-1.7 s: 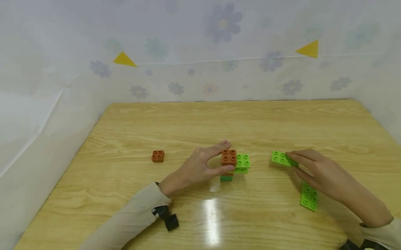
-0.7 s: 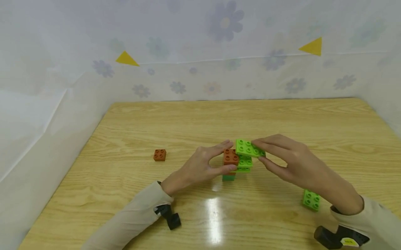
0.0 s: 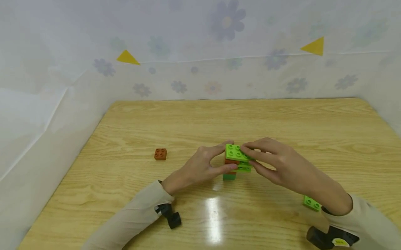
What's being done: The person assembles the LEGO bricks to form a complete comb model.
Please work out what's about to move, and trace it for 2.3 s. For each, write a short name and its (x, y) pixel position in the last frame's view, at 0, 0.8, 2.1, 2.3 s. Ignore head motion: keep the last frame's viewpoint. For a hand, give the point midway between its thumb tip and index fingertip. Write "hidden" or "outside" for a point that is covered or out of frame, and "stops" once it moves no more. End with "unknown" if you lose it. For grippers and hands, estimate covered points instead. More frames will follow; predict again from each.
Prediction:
left hand: (238, 159) (232, 157) (229, 161) (229, 161)

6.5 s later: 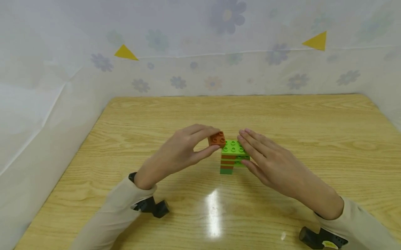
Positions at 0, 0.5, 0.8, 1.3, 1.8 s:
orange-brown 2x2 LEGO brick: (217, 140) (227, 139) (230, 143) stops
left hand: (221, 142) (228, 140) (229, 146) (229, 152) (229, 151)

